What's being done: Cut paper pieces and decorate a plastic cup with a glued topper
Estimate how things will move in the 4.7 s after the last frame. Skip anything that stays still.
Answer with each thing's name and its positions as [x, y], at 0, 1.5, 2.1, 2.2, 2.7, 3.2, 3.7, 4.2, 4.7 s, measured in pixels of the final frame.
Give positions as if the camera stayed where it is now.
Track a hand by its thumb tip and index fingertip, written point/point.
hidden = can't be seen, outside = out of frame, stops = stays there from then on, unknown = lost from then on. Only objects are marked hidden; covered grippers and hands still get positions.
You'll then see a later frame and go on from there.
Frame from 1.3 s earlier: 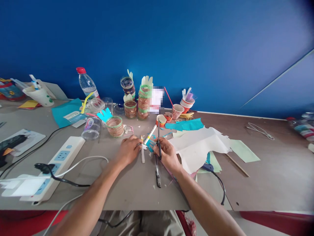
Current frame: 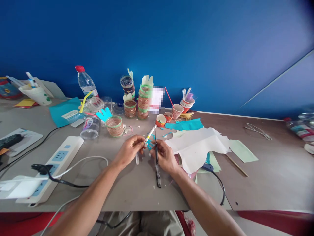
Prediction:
black-handled scissors: [156, 147] [153, 152] [151, 157] [151, 155] stops
right hand: [150, 151]/[151, 144] [148, 157]/[149, 150] [146, 161]/[147, 156] [146, 161]/[147, 155] [146, 161]/[147, 156] [146, 160]/[148, 159] stops

